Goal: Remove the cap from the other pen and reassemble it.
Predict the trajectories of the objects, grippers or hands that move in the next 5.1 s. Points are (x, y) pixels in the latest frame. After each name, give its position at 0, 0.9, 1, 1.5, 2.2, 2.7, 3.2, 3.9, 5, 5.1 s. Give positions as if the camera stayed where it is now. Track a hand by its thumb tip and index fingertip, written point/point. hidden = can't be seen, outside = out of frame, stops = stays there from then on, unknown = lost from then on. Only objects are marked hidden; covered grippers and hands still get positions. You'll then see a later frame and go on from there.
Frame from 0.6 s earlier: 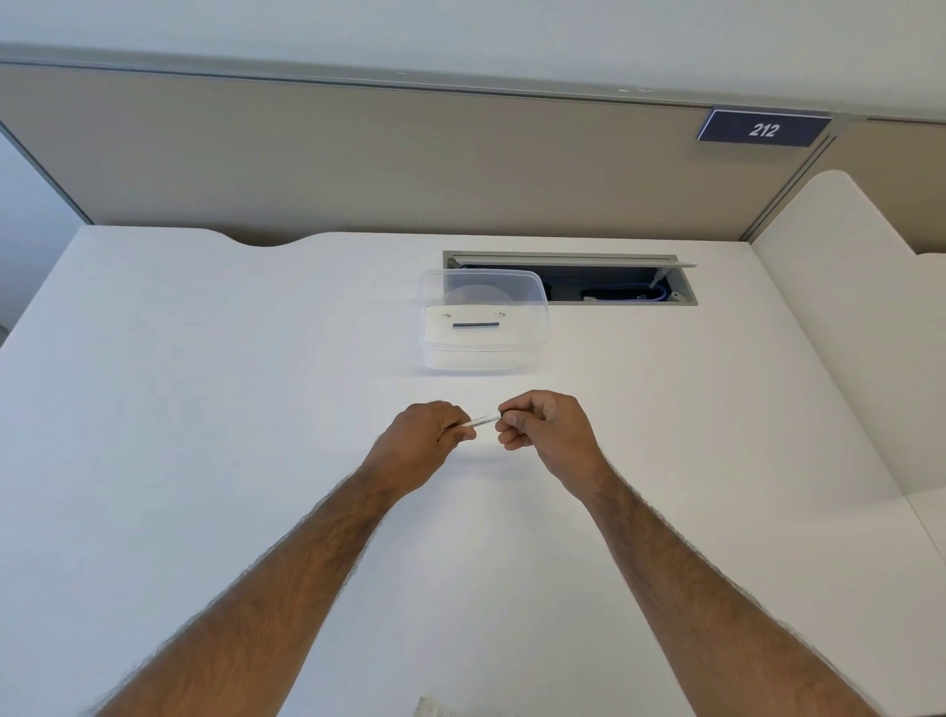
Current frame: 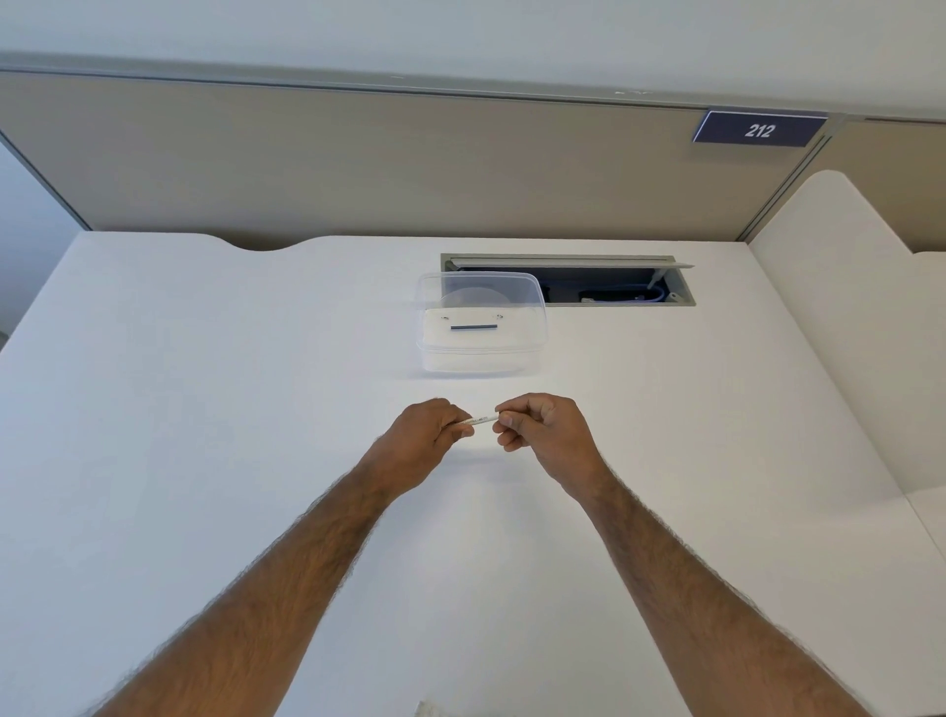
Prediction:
white pen with black cap: (482, 420) (486, 417) (488, 416) (485, 420) (482, 420) (486, 419) (488, 416) (485, 418) (487, 439) (488, 444)
left hand: (464, 427)/(467, 436) (465, 418)/(470, 431) (470, 418)/(472, 433) (454, 424)/(465, 440) (454, 421)/(465, 433) (460, 419)/(467, 431) (446, 421)/(461, 439) (452, 413)/(458, 414) (464, 422)/(465, 426) (474, 431)/(476, 433)
right hand: (510, 418)/(500, 417) (516, 416)/(507, 423) (518, 413)/(509, 421) (518, 417)/(509, 427) (519, 416)/(511, 429) (521, 418)/(512, 431) (530, 412)/(520, 424) (523, 421)/(515, 439) (519, 438)/(512, 455) (502, 441)/(499, 451)

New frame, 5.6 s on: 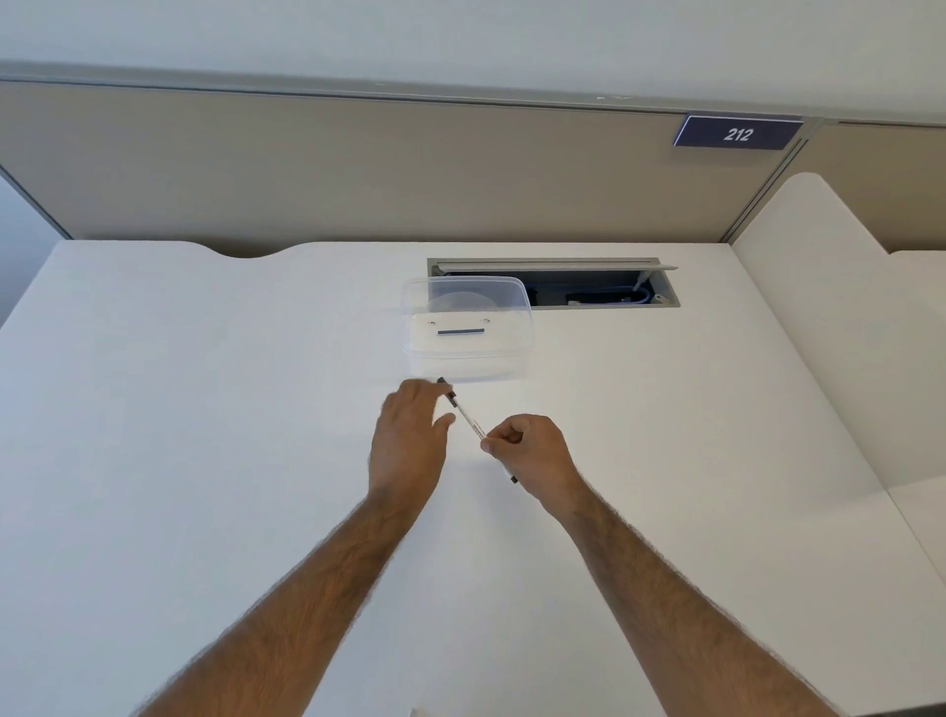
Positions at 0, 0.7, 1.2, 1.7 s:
left hand: (444, 421)/(446, 397) (478, 436)/(480, 441) (468, 454)/(475, 460) (477, 449)/(472, 463)

